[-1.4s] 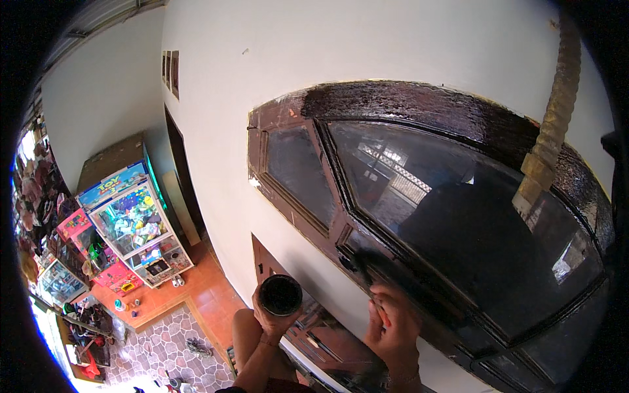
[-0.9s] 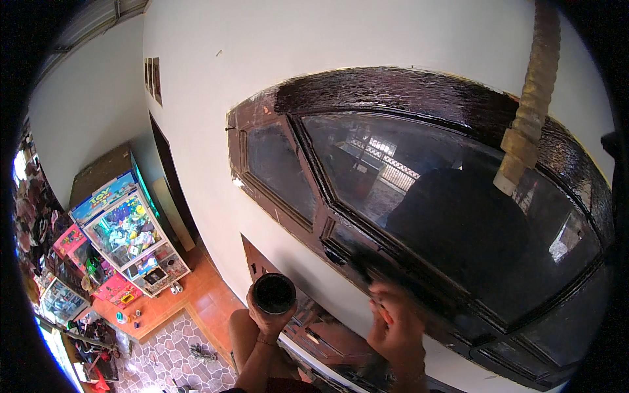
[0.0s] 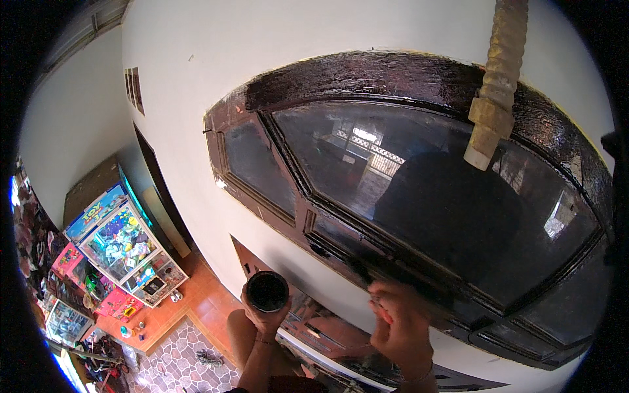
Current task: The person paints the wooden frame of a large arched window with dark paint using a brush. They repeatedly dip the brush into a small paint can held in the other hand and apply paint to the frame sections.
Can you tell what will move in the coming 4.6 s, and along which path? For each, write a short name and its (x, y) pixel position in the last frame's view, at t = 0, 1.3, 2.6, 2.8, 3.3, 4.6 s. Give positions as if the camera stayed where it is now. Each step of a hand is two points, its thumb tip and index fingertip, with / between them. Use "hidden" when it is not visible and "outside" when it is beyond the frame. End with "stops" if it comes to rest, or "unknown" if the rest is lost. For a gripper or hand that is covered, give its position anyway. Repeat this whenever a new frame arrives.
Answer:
paintbrush with red-tipped handle: (372, 293) (371, 302) (415, 320) (391, 310) (404, 315) (419, 328)
right hand: (371, 317)/(373, 301) (360, 310)/(376, 300) (410, 332)/(419, 327) (394, 325)/(402, 322) (402, 330)/(410, 326) (414, 351)/(424, 338)

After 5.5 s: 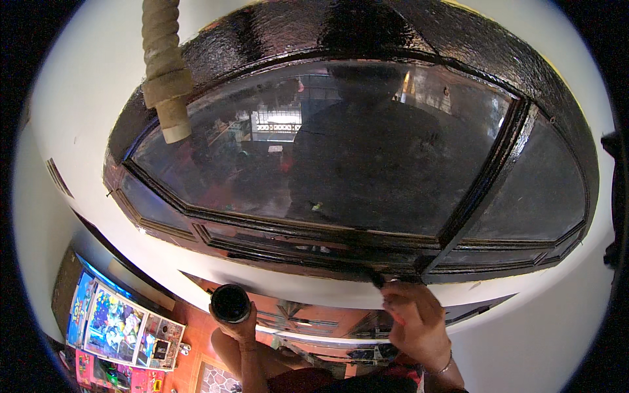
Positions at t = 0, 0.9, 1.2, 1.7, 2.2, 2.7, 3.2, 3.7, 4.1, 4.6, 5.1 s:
small can of dark paint: (230, 304) (228, 305) (229, 304) (231, 303) (230, 304) (230, 303) (234, 307) (238, 308) (286, 328) (348, 344) (359, 343)
paintbrush with red-tipped handle: (386, 294) (419, 296) (411, 295) (389, 293) (361, 295) (396, 298) (432, 291) (392, 306) (341, 340) (364, 353) hidden
left hand: (252, 304)/(210, 302) (251, 303)/(208, 302) (251, 303)/(209, 302) (252, 303)/(210, 302) (252, 303)/(210, 303) (252, 304)/(210, 302) (256, 307)/(215, 305) (262, 308)/(217, 309) (307, 334)/(258, 321) (359, 355)/(326, 331) (375, 360)/(344, 330)
right hand: (386, 321)/(384, 300) (414, 314)/(414, 291) (410, 313)/(410, 297) (394, 313)/(392, 309) (366, 322)/(367, 319) (407, 311)/(410, 298) (432, 300)/(440, 290) (419, 317)/(430, 307) (343, 343)/(349, 339) (349, 354)/(351, 345) (399, 341)/(404, 331)

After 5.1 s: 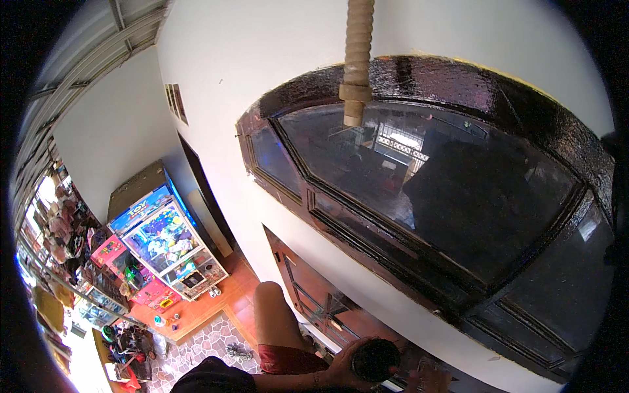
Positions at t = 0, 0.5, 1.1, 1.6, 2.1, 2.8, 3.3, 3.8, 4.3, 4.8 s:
small can of dark paint: (375, 360) (389, 380) outside outside outside outside outside outside (341, 389) outside
left hand: (377, 381)/(372, 342) outside/(395, 360) (363, 377)/(371, 355) (344, 382)/(347, 369) (338, 377)/(339, 368) (343, 375)/(339, 370) (334, 374)/(337, 372) (327, 373)/(328, 367) (311, 381)/(312, 372) (340, 382)/(336, 364)
right hand: (410, 372)/(420, 366) outside/(402, 372) outside/(423, 392) outside (388, 392)/outside (361, 392)/outside (355, 392)/outside outside (320, 387)/outside (291, 383)/outside

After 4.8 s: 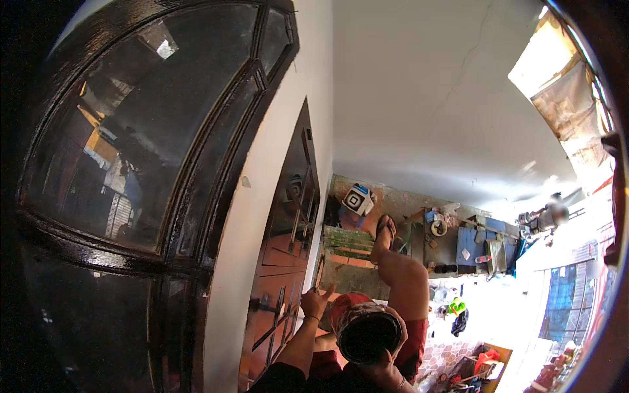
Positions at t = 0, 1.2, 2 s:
small can of dark paint: (366, 332) (407, 254) (396, 246)
right hand: (350, 358)/(377, 319) (387, 258)/(418, 253) (378, 241)/(410, 233)

